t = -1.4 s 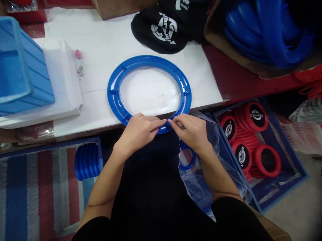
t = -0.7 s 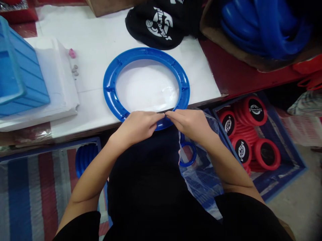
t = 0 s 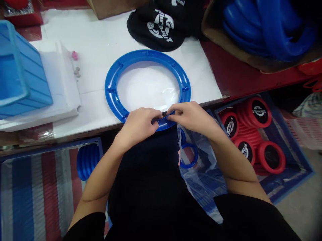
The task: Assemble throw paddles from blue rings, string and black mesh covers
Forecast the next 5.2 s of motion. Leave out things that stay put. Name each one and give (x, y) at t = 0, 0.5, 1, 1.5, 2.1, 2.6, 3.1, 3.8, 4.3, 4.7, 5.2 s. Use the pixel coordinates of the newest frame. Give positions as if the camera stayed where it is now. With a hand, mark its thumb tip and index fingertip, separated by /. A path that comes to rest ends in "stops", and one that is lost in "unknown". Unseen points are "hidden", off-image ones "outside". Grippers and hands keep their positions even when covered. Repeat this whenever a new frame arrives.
large blue plastic ring: (148, 91) (149, 91) (147, 91) (145, 92) (144, 94) (145, 97) (145, 97) (144, 93) (143, 95) (146, 101) (144, 100)
thin string: (165, 116) (167, 115) (170, 114) (165, 116) (164, 117) (164, 121) (165, 120) (165, 143) (168, 143) (171, 122) (165, 122)
left hand: (153, 121)/(162, 121) (163, 118)/(166, 119) (161, 120)/(165, 121) (159, 121)/(162, 122) (156, 124)/(160, 124) (158, 124)/(159, 126) (157, 125)/(158, 128) (157, 126)/(158, 128) (165, 123)/(164, 123) (161, 126)/(161, 128) (158, 129)/(161, 129)
right hand: (168, 117)/(167, 118) (171, 116)/(166, 116) (176, 111)/(173, 111) (167, 118)/(167, 117) (171, 116)/(167, 114) (168, 120)/(165, 117) (169, 118)/(175, 121) (170, 120)/(178, 128) (165, 119)/(176, 128) (177, 120)/(177, 122) (172, 121)/(167, 119)

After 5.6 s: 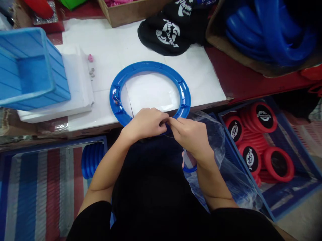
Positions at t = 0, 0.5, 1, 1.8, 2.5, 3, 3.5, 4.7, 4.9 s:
left hand: (163, 125)/(161, 127) (158, 128)/(156, 130) (164, 124)/(161, 127) (162, 126)/(159, 130) (165, 125)/(162, 128) (162, 128)/(159, 130) (162, 125)/(162, 126) (160, 124)/(169, 121) (160, 125)/(170, 121)
right hand: (173, 123)/(168, 123) (172, 120)/(170, 118) (171, 122)/(167, 121) (174, 118)/(172, 116) (180, 119)/(177, 118) (177, 119)/(173, 117) (171, 122)/(168, 119) (176, 120)/(172, 123) (178, 119)/(174, 124)

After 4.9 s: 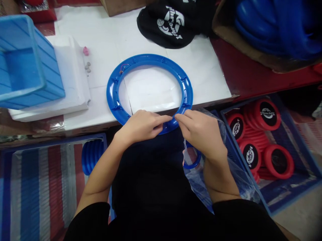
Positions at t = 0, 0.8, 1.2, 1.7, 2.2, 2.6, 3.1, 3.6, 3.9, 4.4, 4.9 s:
thin string: (174, 117) (172, 119) (175, 114) (172, 111) (169, 114) (167, 116) (170, 114) (169, 116) (166, 117) (169, 116) (169, 117)
left hand: (160, 124)/(171, 120) (161, 127)/(166, 125) (159, 126)/(166, 126) (157, 121)/(166, 115) (164, 121)/(166, 117) (160, 119)/(165, 122) (160, 120)/(164, 124) (166, 123)/(168, 120) stops
right hand: (180, 119)/(176, 123) (176, 118)/(180, 113) (181, 109)/(182, 111) (180, 110)/(173, 108) (173, 116)/(167, 116) (171, 118)/(170, 112) (177, 111)/(172, 111) (172, 118)/(168, 115) (169, 120)/(165, 119) (176, 115)/(177, 118) (174, 115)/(176, 118)

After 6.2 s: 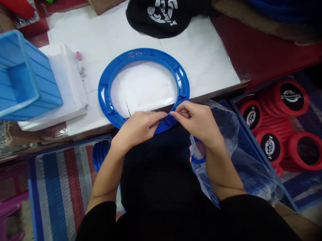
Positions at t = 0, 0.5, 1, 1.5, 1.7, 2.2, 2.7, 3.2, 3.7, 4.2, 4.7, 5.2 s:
thin string: (169, 114) (166, 117) (166, 118) (166, 118) (167, 117) (171, 116) (166, 113) (173, 107) (171, 105) (174, 104) (169, 107) (168, 109)
left hand: (158, 122)/(169, 118) (155, 124)/(164, 125) (156, 123)/(164, 125) (158, 126)/(164, 124) (164, 123)/(165, 123) (161, 120)/(162, 124) (159, 121)/(159, 124) (164, 113)/(164, 116) (163, 114)/(164, 117) (168, 108)/(168, 111) (162, 116)/(161, 120) (162, 119)/(159, 122)
right hand: (172, 114)/(177, 117) (169, 114)/(174, 118) (171, 117)/(175, 124) (171, 117)/(176, 122) (171, 117)/(175, 122) (175, 115)/(178, 117) (172, 110)/(179, 116) (177, 106)/(178, 111) (176, 103)/(177, 106) (175, 105)/(177, 108) (175, 105)/(176, 108) (175, 108)/(177, 112)

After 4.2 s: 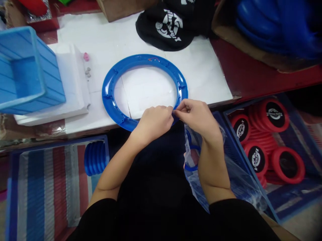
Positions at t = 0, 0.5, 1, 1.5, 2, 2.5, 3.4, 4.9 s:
thin string: (173, 111) (169, 114) (168, 116) (170, 114) stops
left hand: (168, 115)/(167, 117) (161, 122)/(161, 126) (162, 124)/(159, 127) (167, 118)/(164, 123) (163, 121)/(163, 124) (167, 117)/(165, 123) (163, 120)/(163, 123) (162, 122)/(161, 125)

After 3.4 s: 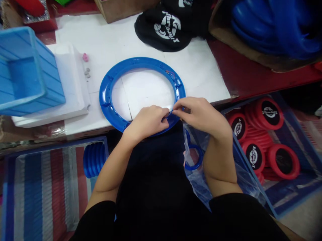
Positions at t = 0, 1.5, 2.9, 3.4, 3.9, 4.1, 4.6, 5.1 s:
left hand: (164, 119)/(163, 122) (163, 121)/(162, 124) (169, 114)/(169, 115) (166, 118)/(165, 121) (166, 118)/(165, 120) (166, 119)/(164, 122) (164, 120)/(163, 122) (169, 116)/(167, 118)
right hand: (174, 111)/(173, 114) (175, 111)/(174, 109) (178, 110)/(181, 116) (177, 105)/(177, 110) (175, 115)/(171, 121) (178, 109)/(175, 116) (175, 109)/(171, 107) (177, 111)/(170, 113)

